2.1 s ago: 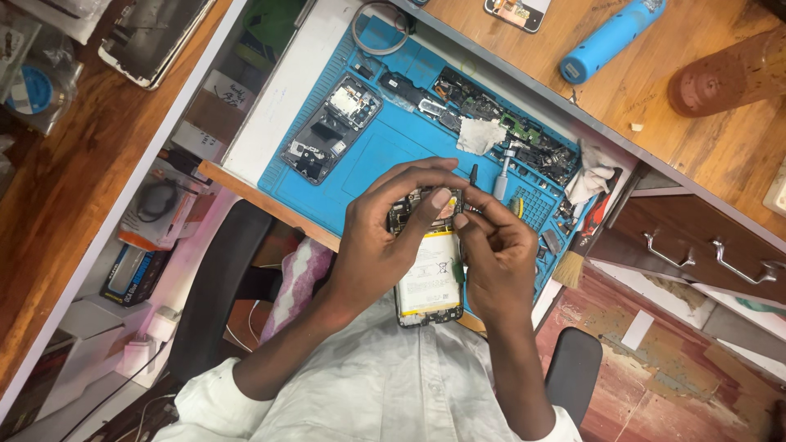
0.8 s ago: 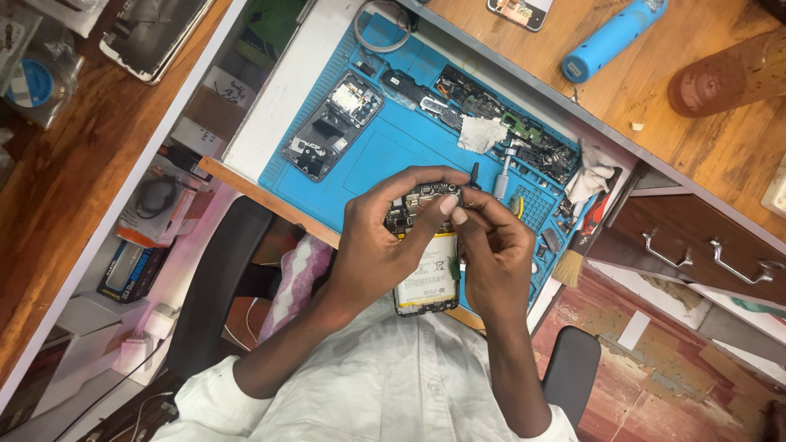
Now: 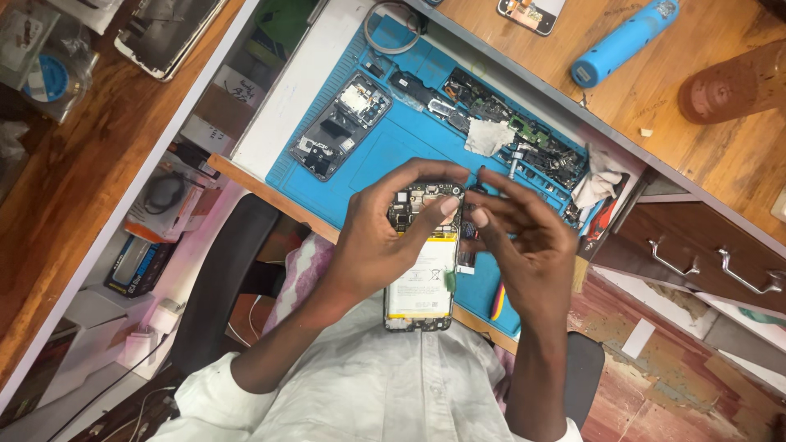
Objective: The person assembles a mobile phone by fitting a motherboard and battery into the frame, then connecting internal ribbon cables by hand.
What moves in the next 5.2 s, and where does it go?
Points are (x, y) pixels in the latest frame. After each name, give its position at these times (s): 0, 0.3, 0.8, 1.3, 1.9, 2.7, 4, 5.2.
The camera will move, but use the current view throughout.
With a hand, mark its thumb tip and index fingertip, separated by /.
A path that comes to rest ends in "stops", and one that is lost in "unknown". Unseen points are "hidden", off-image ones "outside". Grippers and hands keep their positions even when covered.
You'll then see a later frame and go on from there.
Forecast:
opened phone with white battery and motherboard: (424, 257) (419, 260) (416, 263) stops
left hand: (455, 202)/(461, 178) (456, 205)/(459, 168) (457, 215)/(462, 177) (456, 229)/(464, 182) (452, 232)/(461, 185) (451, 236)/(467, 186) (440, 213)/(455, 180) (450, 205)/(467, 179)
right hand: (479, 215)/(481, 188) (471, 220)/(473, 203) (466, 218)/(470, 203) (467, 217)/(478, 194) (473, 216)/(471, 200) (469, 221)/(465, 206) (449, 225)/(462, 191) (454, 220)/(467, 196)

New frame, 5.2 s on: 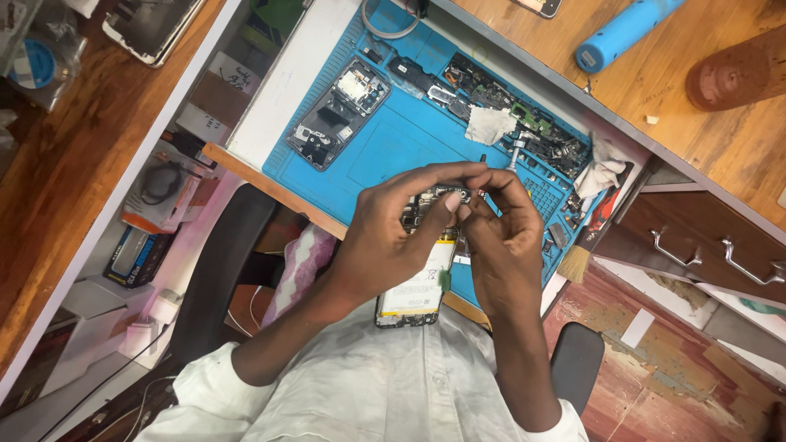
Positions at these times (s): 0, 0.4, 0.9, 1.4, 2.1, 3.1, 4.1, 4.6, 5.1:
left hand: (457, 194)/(475, 168) (459, 200)/(477, 166) (452, 201)/(475, 164) (452, 211)/(466, 160) (460, 221)/(470, 165) (461, 240)/(472, 181) (460, 253)/(481, 202) (462, 247)/(456, 183) (466, 243)/(438, 194)
right hand: (459, 211)/(473, 186) (458, 211)/(474, 188) (456, 213)/(473, 190) (459, 221)/(472, 193) (465, 219)/(476, 196) (466, 233)/(484, 209) (475, 238)/(493, 219) (472, 237)/(493, 213) (479, 236)/(498, 210)

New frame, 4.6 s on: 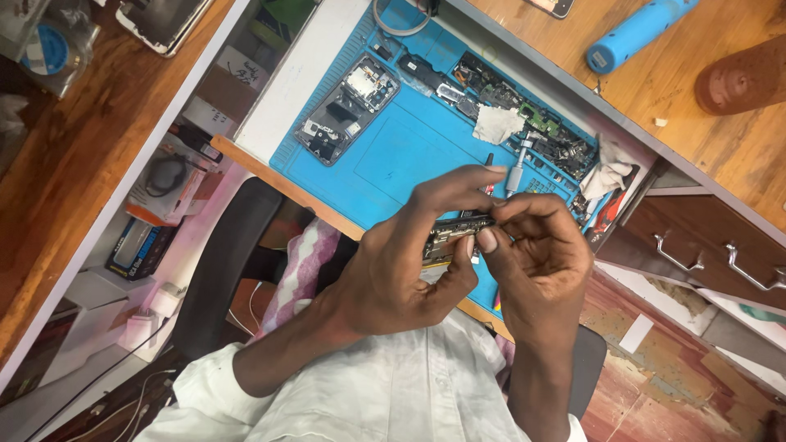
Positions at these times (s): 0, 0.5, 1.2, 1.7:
opened phone with white battery and motherboard: (438, 258) (442, 250) (451, 244) (456, 241)
left hand: (474, 245)/(471, 180) (479, 242)/(453, 191) (488, 236)/(471, 177) (491, 238)/(483, 181)
right hand: (483, 235)/(505, 212) (490, 235)/(510, 209) (496, 226)/(515, 202) (501, 229)/(522, 203)

